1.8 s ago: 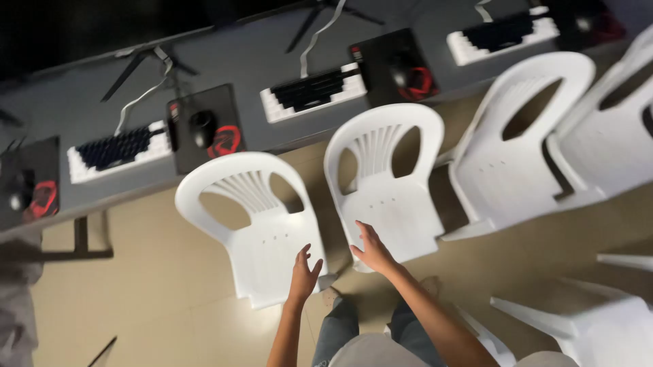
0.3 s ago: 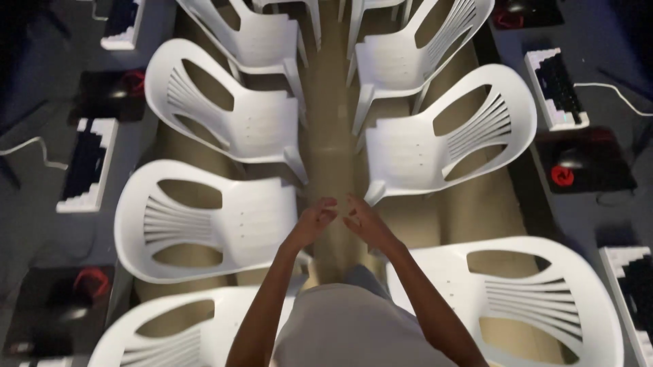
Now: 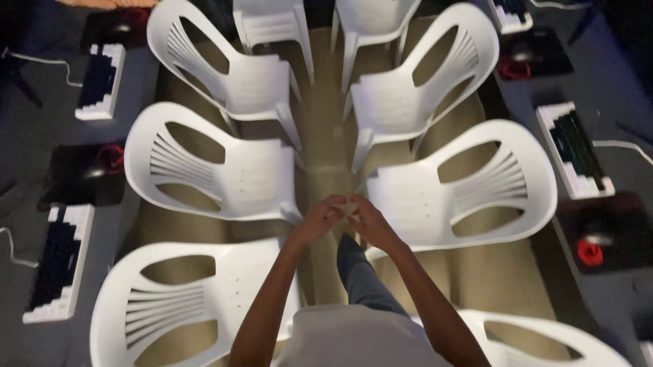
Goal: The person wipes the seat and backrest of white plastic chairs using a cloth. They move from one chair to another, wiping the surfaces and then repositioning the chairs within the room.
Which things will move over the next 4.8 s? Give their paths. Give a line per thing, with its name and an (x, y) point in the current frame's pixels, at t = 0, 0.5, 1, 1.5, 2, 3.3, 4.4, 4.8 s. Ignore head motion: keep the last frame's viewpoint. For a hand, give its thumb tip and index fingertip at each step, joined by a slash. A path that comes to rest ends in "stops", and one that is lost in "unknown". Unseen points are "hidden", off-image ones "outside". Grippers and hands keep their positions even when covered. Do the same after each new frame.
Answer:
left hand: (342, 214)/(345, 201) (307, 89)/(309, 83) (266, 6)/(266, 6) outside outside outside outside outside
right hand: (347, 219)/(350, 197) (317, 89)/(317, 70) (274, 2)/outside outside outside outside outside outside

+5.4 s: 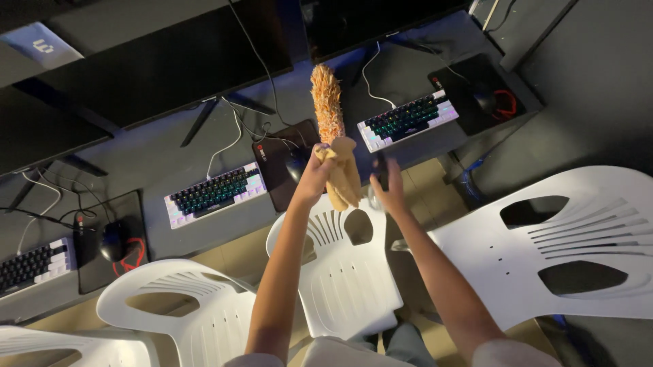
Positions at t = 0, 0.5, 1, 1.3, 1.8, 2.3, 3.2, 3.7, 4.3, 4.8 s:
tan cleaning cloth: (342, 171) (345, 189) (371, 205) (420, 225) (528, 241) (488, 247) (462, 261) (484, 238) (525, 273) (491, 291)
clear spray bottle with black trigger: (379, 188) (365, 159) stops
left hand: (333, 157)/(333, 148) (338, 184)/(339, 171) (365, 202)/(368, 187) (418, 219)/(422, 212) (488, 224)/(491, 218) (445, 237)/(440, 218) (454, 247)/(451, 225) (460, 250)/(454, 227) (481, 294)/(482, 266) (480, 292)/(483, 265)
right hand: (373, 175)/(376, 167) (352, 152)/(379, 128) (377, 173)/(403, 152) (437, 223)/(430, 220) (548, 263)/(554, 262) (474, 252)/(495, 256) (453, 266)/(444, 262) (467, 239)/(474, 226) (510, 274)/(516, 259) (470, 293)/(484, 282)

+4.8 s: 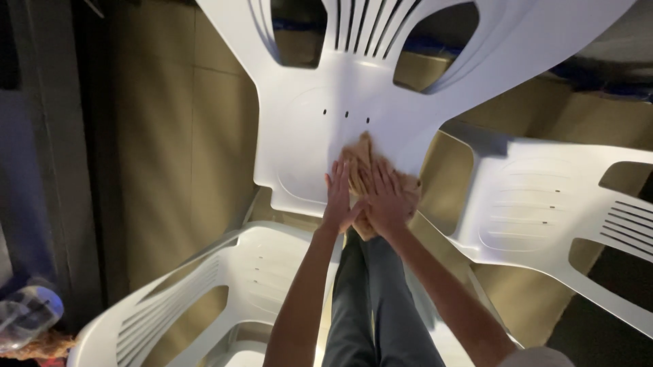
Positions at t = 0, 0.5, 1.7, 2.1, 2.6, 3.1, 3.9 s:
tan cleaning cloth: (377, 183) (403, 124) (412, 105) (464, 96) outside outside outside
left hand: (368, 199)/(345, 162) (370, 195)/(348, 160) (428, 139)/(421, 105) (463, 112)/(454, 73) (642, 7)/outside outside outside
right hand: (365, 199)/(367, 169) (391, 119)/(406, 86) (402, 167)/(426, 136) (476, 114)/(505, 96) outside outside outside

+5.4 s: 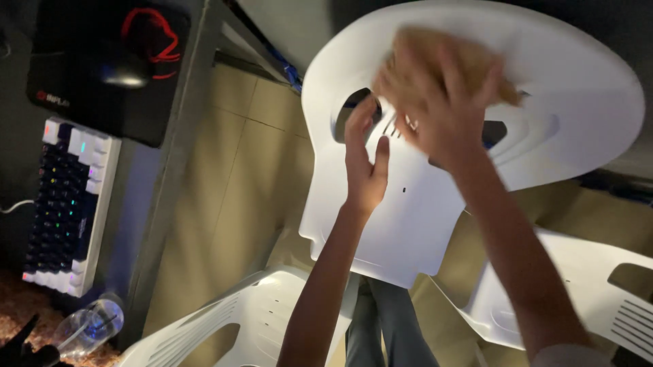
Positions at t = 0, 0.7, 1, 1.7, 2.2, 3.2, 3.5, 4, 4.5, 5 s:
tan cleaning cloth: (449, 69) (390, 145) (402, 140) (490, 62) (400, 137) (273, 206) (92, 189) (68, 206) stops
white plastic chair: (410, 168) (410, 168) (410, 168) (410, 168) (410, 168) (410, 168) (410, 168) (410, 168) (380, 155) (375, 150)
left hand: (385, 134)/(370, 103) (386, 162)/(370, 138) (403, 166)/(388, 138) (507, 160)/(458, 88) (420, 169)/(389, 134) (260, 252)/(215, 231) (28, 316)/outside (265, 242)/(263, 234) (325, 211)/(290, 194) (318, 208)/(286, 190)
right hand: (407, 104)/(389, 85) (387, 162)/(371, 153) (399, 154)/(392, 151) (455, 100)/(461, 60) (400, 146)/(401, 125) (247, 242)/(238, 211) (5, 285)/outside (226, 251)/(218, 232) (415, 223)/(444, 218) (405, 216)/(409, 214)

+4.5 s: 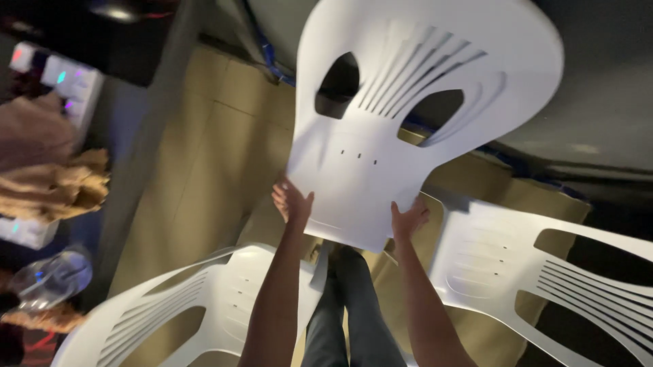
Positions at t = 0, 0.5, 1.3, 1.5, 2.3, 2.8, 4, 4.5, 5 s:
white plastic chair: (367, 138) (361, 134) (367, 144) (371, 164) outside outside outside outside outside
left hand: (312, 193)/(279, 175) (305, 191)/(272, 174) (299, 211)/(264, 197) (290, 239)/(253, 228) outside outside outside outside outside
right hand: (393, 204)/(420, 198) (385, 198)/(387, 198) (400, 222)/(407, 222) (411, 254)/(420, 250) outside outside outside outside outside

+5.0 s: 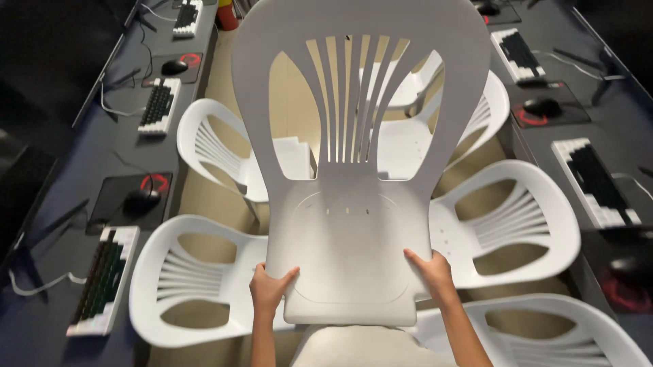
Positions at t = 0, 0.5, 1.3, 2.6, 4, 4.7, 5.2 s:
white plastic chair: (348, 189) (333, 63) outside (246, 80) (251, 38) hidden hidden
left hand: (298, 269)/(271, 265) (301, 139)/(277, 142) (277, 64)/(263, 75) (284, 106)/(284, 118) (282, 80)/(273, 89) (320, 148)/(318, 163) (350, 239)/(357, 260)
right hand: (406, 252)/(413, 256) (383, 122)/(392, 131) (322, 29)/(331, 36) (272, 77)/(279, 79) (264, 73)/(247, 69) (300, 148)/(283, 157) (328, 236)/(317, 260)

